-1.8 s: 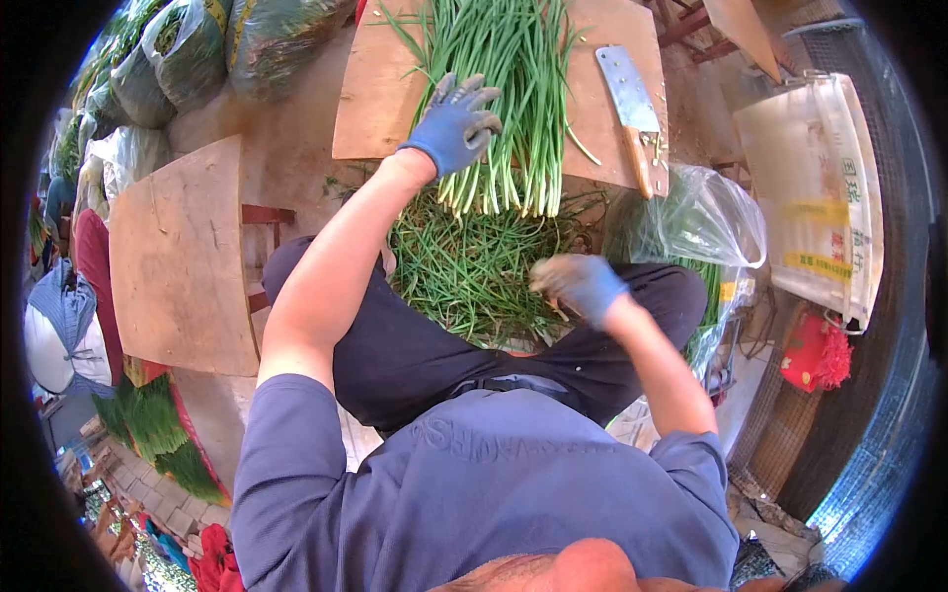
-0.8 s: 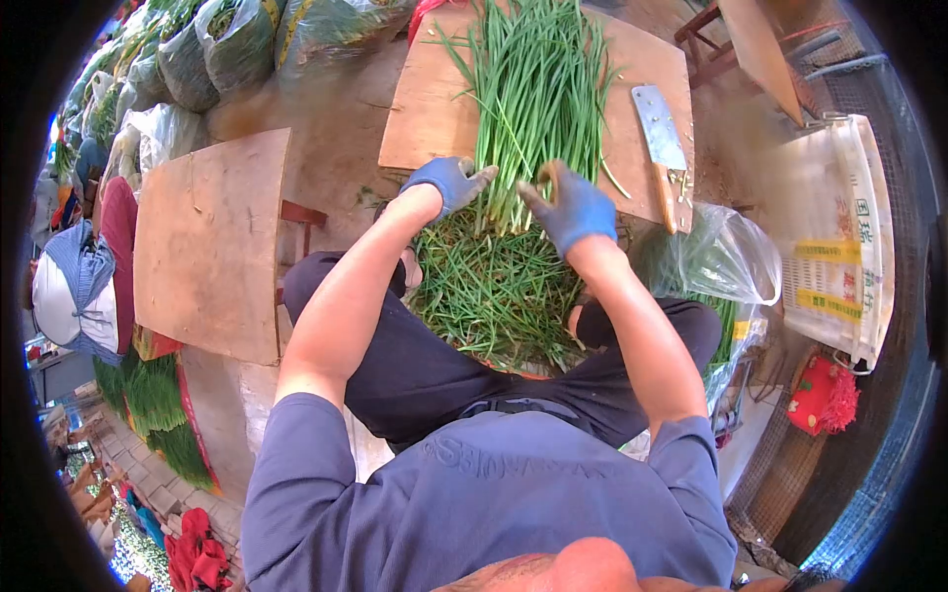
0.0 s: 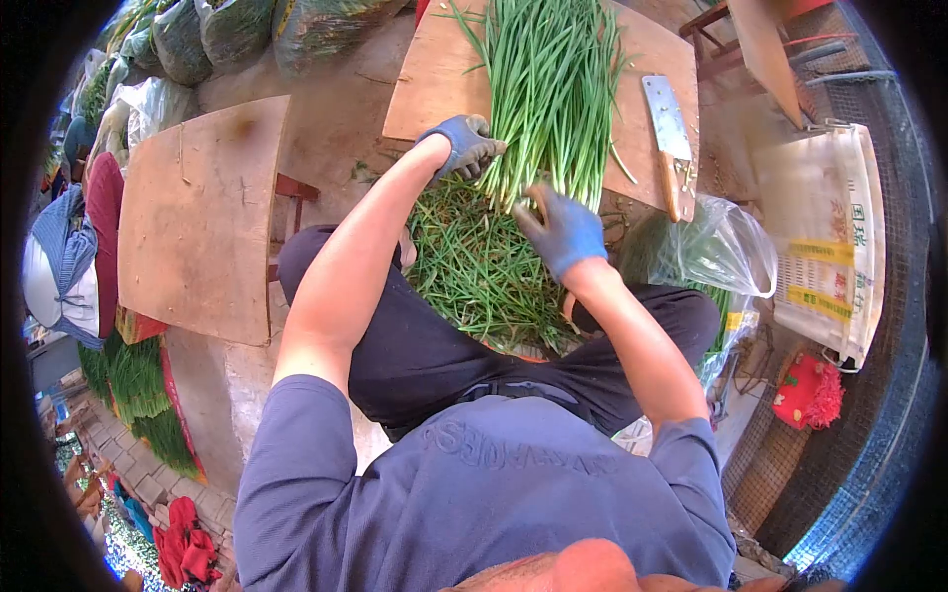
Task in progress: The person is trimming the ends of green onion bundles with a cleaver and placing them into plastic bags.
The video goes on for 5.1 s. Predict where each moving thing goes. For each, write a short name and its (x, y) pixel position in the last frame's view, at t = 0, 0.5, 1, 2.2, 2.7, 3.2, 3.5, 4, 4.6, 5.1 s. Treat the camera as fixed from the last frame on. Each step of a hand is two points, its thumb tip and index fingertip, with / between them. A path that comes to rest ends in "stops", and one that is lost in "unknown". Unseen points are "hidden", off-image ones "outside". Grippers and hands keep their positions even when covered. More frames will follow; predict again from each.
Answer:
left hand: (507, 144)/(486, 153) (509, 139)/(486, 142) (540, 159)/(513, 177) (531, 163)/(518, 178) (525, 161)/(516, 176) (518, 160)/(504, 159) (525, 158)/(511, 169) (526, 162)/(515, 175) (544, 125)/(515, 104) (560, 145)/(543, 90)
right hand: (520, 212)/(532, 202) (528, 153)/(531, 150) (531, 156)/(539, 150) (562, 135)/(565, 128) (540, 120)/(552, 107) (534, 114)/(537, 99) (528, 99)/(529, 114) (750, 95)/(738, 107) (582, 82)/(585, 73) (551, 33)/(553, 32)

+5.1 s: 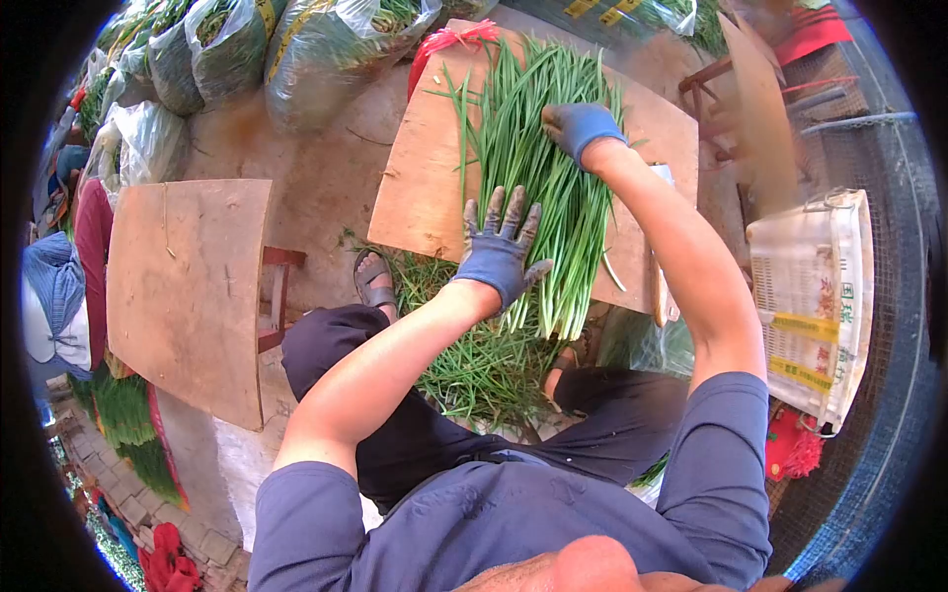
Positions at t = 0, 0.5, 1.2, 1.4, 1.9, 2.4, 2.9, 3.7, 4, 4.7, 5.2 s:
clear plastic bag of green onions with yellow tape: (655, 349) (655, 349) (655, 349) (655, 349) (655, 349) (655, 349) (655, 349) (673, 415) (675, 401) (671, 416) (672, 418)
left hand: (550, 265)/(538, 203) (526, 234)/(520, 185) (510, 251)/(478, 204) (511, 247)/(482, 200) (501, 207)/(478, 176) (501, 225)/(490, 192) (715, 412)/(731, 379) (744, 378)/(736, 365) (765, 340)/(757, 331) (756, 385)/(749, 375) (602, 462)/(605, 454)
right hand: (551, 125)/(554, 122) (586, 375)/(588, 373) (608, 288)/(621, 289) (595, 290)/(604, 287) (609, 269)/(618, 265) (630, 357)/(652, 327) (665, 472)/(664, 469) (715, 512)/(715, 501) (635, 460)/(667, 453) (605, 448)/(646, 432) (651, 444)/(679, 430)

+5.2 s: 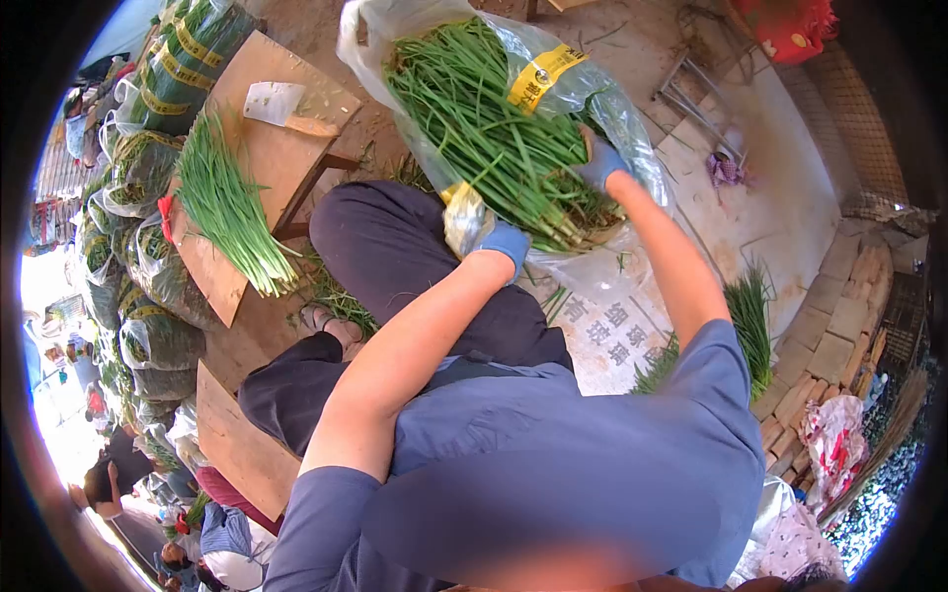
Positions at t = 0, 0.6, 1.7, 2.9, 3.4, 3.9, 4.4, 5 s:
bunch of untrimmed green onions: (481, 141) (478, 155) (513, 133) (507, 117) (504, 154) (485, 175) (467, 191) (480, 181)
left hand: (520, 250)/(521, 238) (506, 264)/(503, 260) (534, 174)/(540, 181) (489, 105)/(540, 111) (481, 115)/(521, 125) (407, 91)/(481, 83) (414, 113)/(471, 90) (425, 136)/(464, 128)
right hand: (567, 170)/(578, 122) (555, 226)/(555, 178) (589, 173)/(601, 124) (546, 234)/(549, 159) (549, 191)/(534, 162) (556, 232)/(541, 203) (533, 168)/(520, 175) (583, 237)/(578, 211)

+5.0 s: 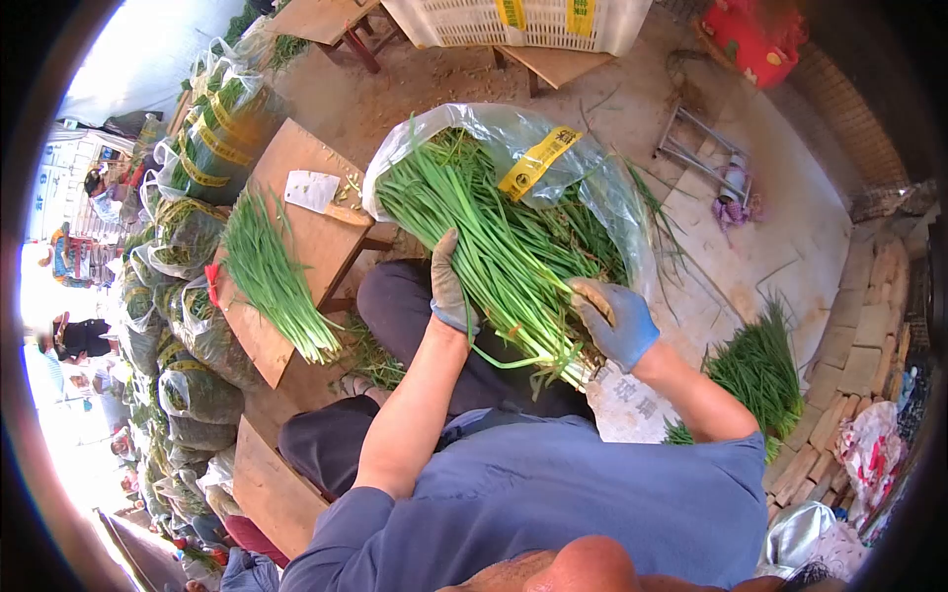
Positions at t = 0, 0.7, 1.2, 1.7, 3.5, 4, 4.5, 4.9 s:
bunch of untrimmed green onions: (492, 266) (531, 195) (396, 4) (114, 359) (334, 378) (244, 473) (165, 519) (175, 501)
left hand: (446, 232)/(476, 221) (569, 237)/(570, 212) (548, 195)/(476, 131) (169, 454)/(160, 424) (318, 389)/(315, 386) (218, 460)/(228, 457) (126, 527)/(119, 511) unknown
right hand: (579, 305)/(574, 283) (549, 226)/(569, 143) (340, 103)/(369, 38) unknown

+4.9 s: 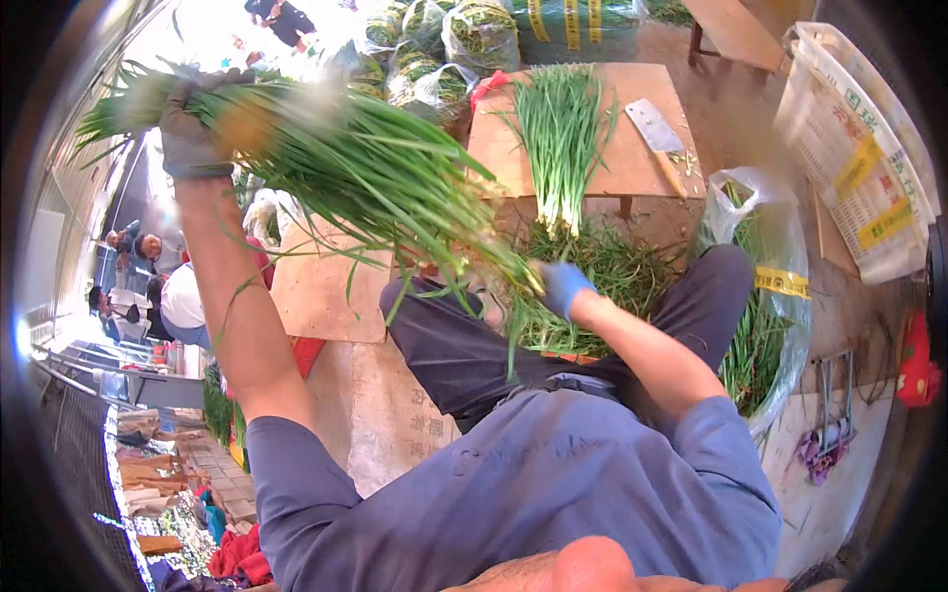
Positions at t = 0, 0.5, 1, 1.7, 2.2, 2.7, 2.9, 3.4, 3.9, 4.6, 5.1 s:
bunch of untrimmed green onions: (318, 155) (301, 147) (301, 159) (291, 159) (291, 158) (301, 156) (301, 152) (326, 162) (335, 171) (355, 171) (353, 177)
left hand: (192, 74)/(212, 75) (186, 71)/(196, 77) (166, 95)/(176, 94) (150, 115)/(169, 100) (160, 92)/(163, 106) (180, 83)/(184, 95) (175, 92)/(181, 100) (215, 91)/(221, 111) (225, 114)/(240, 119) (231, 92)/(239, 109) (246, 96)/(253, 105)
right hand: (531, 288)/(531, 276) (458, 215)/(480, 112) (532, 302)/(537, 288) (561, 324)/(553, 292) (520, 224)/(511, 208) (536, 261)/(534, 230) (491, 232)/(488, 218) (413, 201)/(420, 199) (581, 229)/(578, 256) (519, 215)/(521, 198) (504, 183)/(511, 174)

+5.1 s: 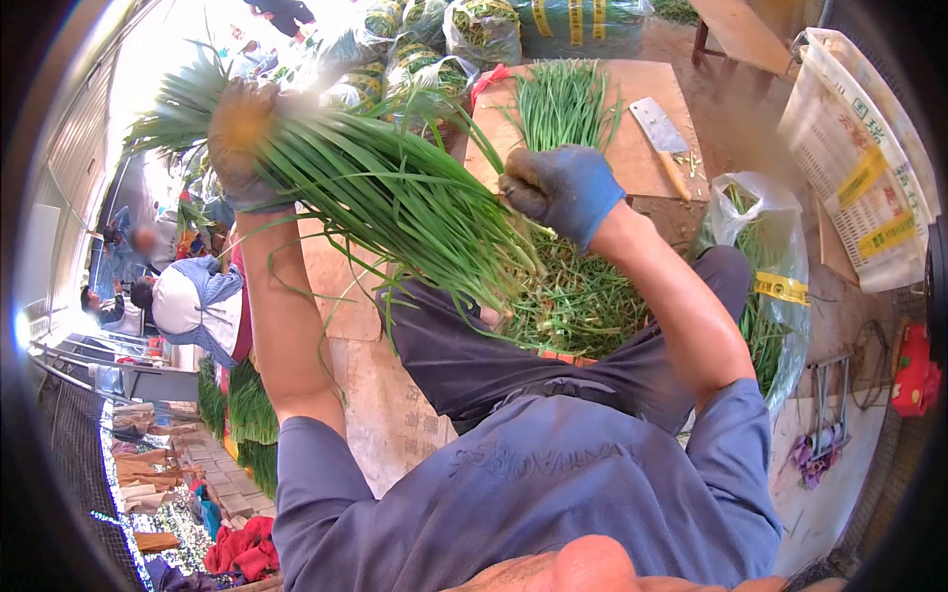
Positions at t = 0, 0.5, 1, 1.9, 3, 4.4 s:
bunch of untrimmed green onions: (348, 178) (353, 174) (362, 172) (372, 170) (375, 162) (353, 112)
left hand: (236, 91)/(243, 101) (232, 96)/(242, 105) (252, 89)/(266, 93) (275, 76)/(291, 88) (277, 84)/(299, 88) (195, 31)/(229, 13)
right hand: (509, 187)/(516, 178) (539, 255)/(537, 246) (509, 199)/(503, 211) (505, 244)/(514, 233) (554, 284)/(550, 296) (459, 263)/(480, 218)

